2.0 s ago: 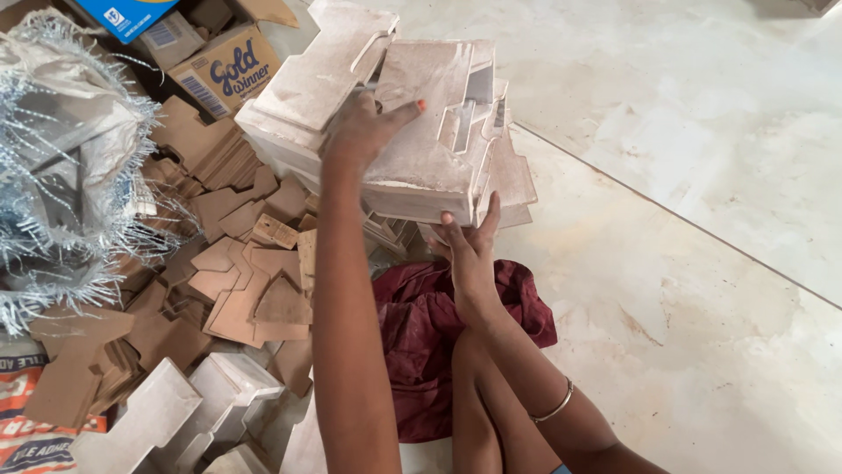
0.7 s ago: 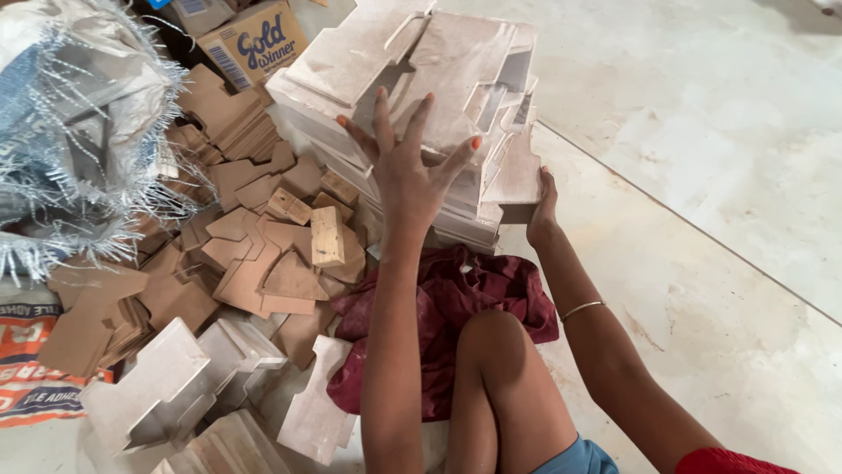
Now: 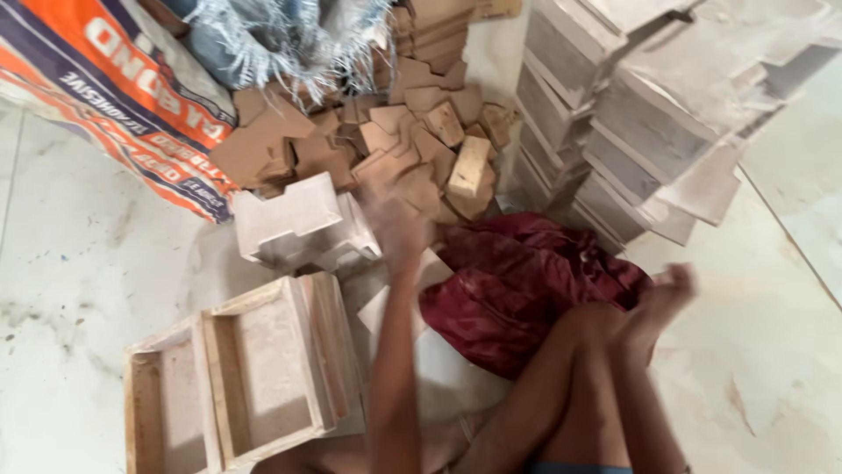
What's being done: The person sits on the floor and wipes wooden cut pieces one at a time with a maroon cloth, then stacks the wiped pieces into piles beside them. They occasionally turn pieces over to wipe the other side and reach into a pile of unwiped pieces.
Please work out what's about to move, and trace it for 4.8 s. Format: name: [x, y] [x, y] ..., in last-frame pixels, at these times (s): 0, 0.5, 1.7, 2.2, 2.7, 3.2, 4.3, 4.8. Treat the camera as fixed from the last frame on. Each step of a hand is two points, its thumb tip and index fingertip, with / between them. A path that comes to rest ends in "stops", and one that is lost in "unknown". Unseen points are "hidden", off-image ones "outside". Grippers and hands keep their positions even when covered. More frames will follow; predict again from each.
whitish notched wooden box piece: [289, 221] [307, 222] [447, 383] [440, 403] [437, 429] [438, 419] stops
maroon cloth: [524, 287] [524, 287] [545, 298] [514, 298] stops
left hand: [437, 210]/[387, 165] [277, 234]/[271, 181] [405, 379]/[441, 370] [389, 445]/[429, 414] [494, 453]/[459, 434] [487, 440]/[460, 437] [485, 440]/[461, 438] [440, 454]/[429, 443]
right hand: [640, 295]/[690, 274] [431, 343]/[401, 310] [482, 320]/[472, 293] [466, 429]/[465, 410] [471, 421]/[476, 399] [473, 416]/[477, 394] [474, 409]/[476, 389] [465, 442]/[458, 422]

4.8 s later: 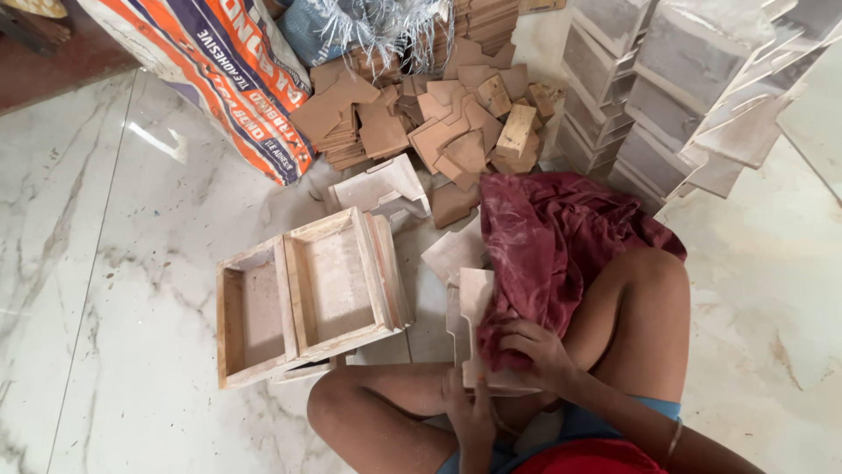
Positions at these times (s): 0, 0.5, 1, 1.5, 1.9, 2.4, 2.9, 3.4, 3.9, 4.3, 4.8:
whitish notched wooden box piece: [482, 329] [488, 332] [521, 320] [483, 353] [488, 332] [489, 338] [493, 330] [493, 334] [493, 331] stops
maroon cloth: [555, 244] [558, 239] [583, 231] [561, 249] [566, 236] stops
left hand: [482, 374]/[471, 368] [479, 371]/[473, 364] [480, 332]/[483, 346] [442, 306]/[447, 322] [450, 300]/[454, 321] [450, 306]/[460, 322] [455, 307]/[464, 320] [454, 309]/[463, 316] stops
right hand: [506, 364]/[501, 341] [491, 311]/[493, 294] [597, 238]/[611, 219] [475, 339]/[473, 320] [474, 282]/[478, 266] [486, 305]/[478, 290] [491, 291]/[490, 267] [499, 299]/[505, 274] stops

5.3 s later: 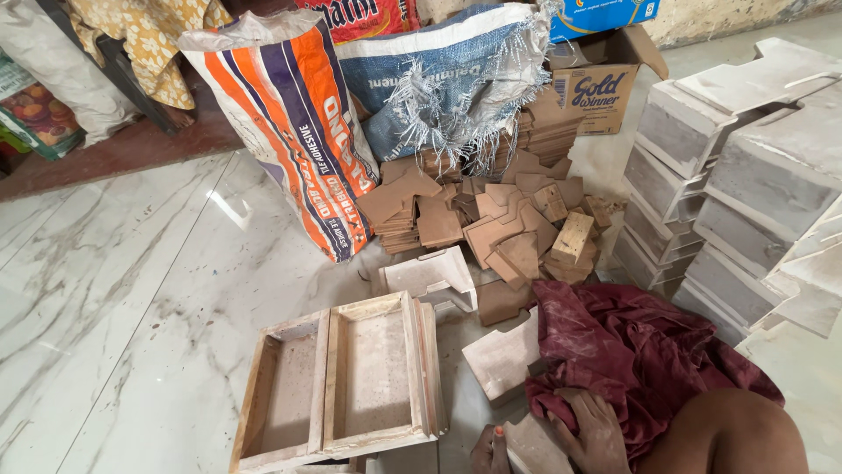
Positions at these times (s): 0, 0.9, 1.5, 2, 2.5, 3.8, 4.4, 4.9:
whitish notched wooden box piece: [537, 446] [543, 468] [546, 441] [540, 467] stops
maroon cloth: [629, 353] [622, 352] [684, 291] [620, 347] [612, 345] stops
left hand: [498, 416]/[510, 428] [498, 439]/[503, 450] [488, 431]/[497, 452] stops
right hand: [554, 418]/[560, 392] [569, 421]/[569, 398] [758, 272]/[760, 254] [553, 443]/[553, 409] [553, 447]/[553, 409] [554, 448]/[553, 411] [553, 449]/[552, 411] [554, 455]/[551, 408]

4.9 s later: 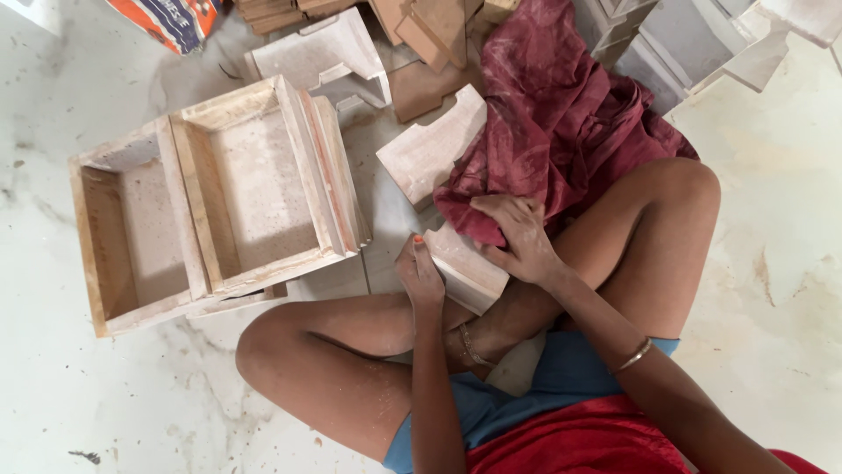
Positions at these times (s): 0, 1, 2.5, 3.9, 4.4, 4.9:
whitish notched wooden box piece: [468, 263] [471, 266] [472, 266] [448, 223] [456, 227] [461, 258]
maroon cloth: [553, 125] [554, 125] [553, 135] [569, 102] [566, 114] [556, 135]
left hand: [416, 237]/[426, 252] [420, 236]/[427, 256] [420, 235]/[429, 254] [400, 245]/[411, 252] [393, 242]/[413, 244] [406, 239]/[426, 252]
right hand: [482, 248]/[480, 203] [481, 244]/[477, 208] [481, 244]/[493, 226] [523, 204]/[506, 195] [470, 180]/[465, 166] [475, 265]/[462, 255]

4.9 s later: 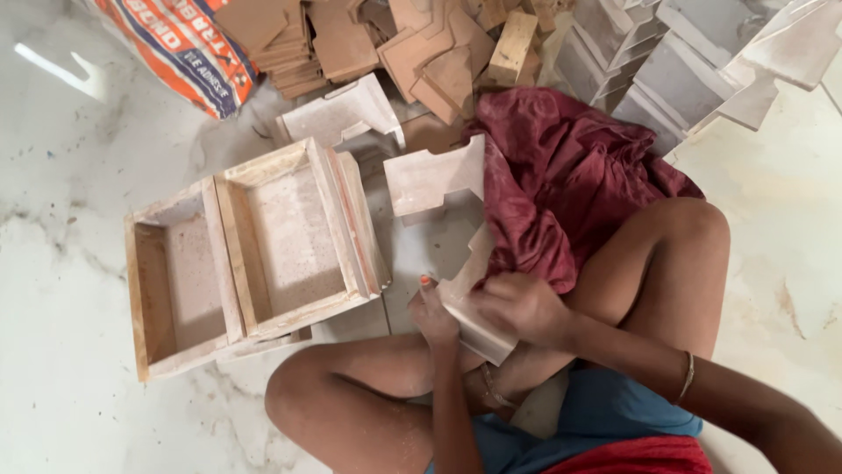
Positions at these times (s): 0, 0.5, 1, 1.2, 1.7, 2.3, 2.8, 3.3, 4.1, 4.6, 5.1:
whitish notched wooden box piece: [479, 296] [478, 304] [485, 284] [485, 280] [485, 301] [486, 283] [483, 305] [494, 293] [493, 287] [483, 297] [480, 304]
maroon cloth: [563, 178] [561, 176] [570, 164] [568, 171] [570, 173] [573, 159] [566, 163] [577, 159] [582, 162] [570, 170] [575, 177]
right hand: [493, 303]/[480, 294] [468, 301]/[472, 295] [512, 203]/[529, 194] [623, 110]/[626, 110] [502, 281]/[492, 268] [512, 219]/[517, 215] [478, 257]/[488, 248] [494, 236]/[494, 219] [497, 228]/[496, 212] [473, 257]/[471, 244] [479, 281]/[464, 267]

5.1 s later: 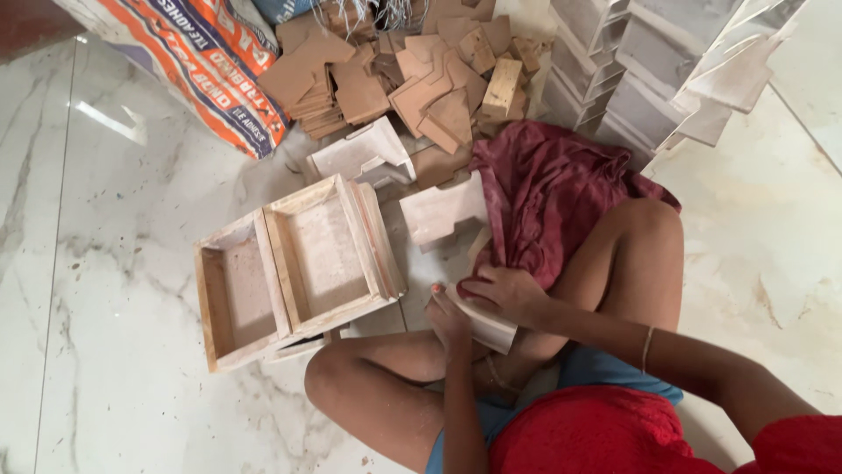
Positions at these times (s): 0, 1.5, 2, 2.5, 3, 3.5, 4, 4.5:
whitish notched wooden box piece: [484, 307] [485, 280] [476, 287] [470, 284] [488, 305] stops
left hand: [437, 282]/[450, 288] [436, 319]/[484, 303] [477, 332]/[485, 339] [453, 303]/[422, 298] [450, 307]/[451, 324] [453, 307]/[451, 303] [459, 297]/[452, 302] [449, 298]/[449, 308]
right hand: [480, 286]/[467, 275] [505, 282]/[493, 263] [486, 261]/[483, 247] [481, 263]/[476, 244] [485, 267]/[484, 255] [492, 266]/[492, 253] [491, 262]/[492, 248] [471, 269]/[467, 263]

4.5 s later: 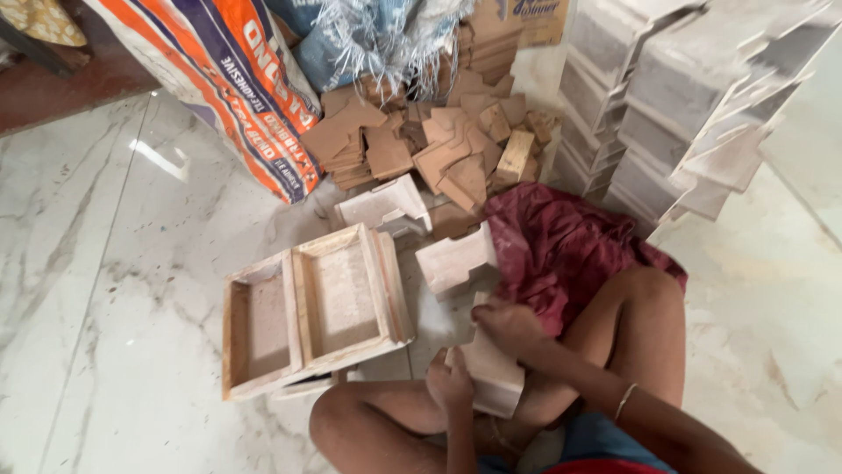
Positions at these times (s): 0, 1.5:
right hand: [478, 321]/[475, 315] [500, 305]/[503, 294]

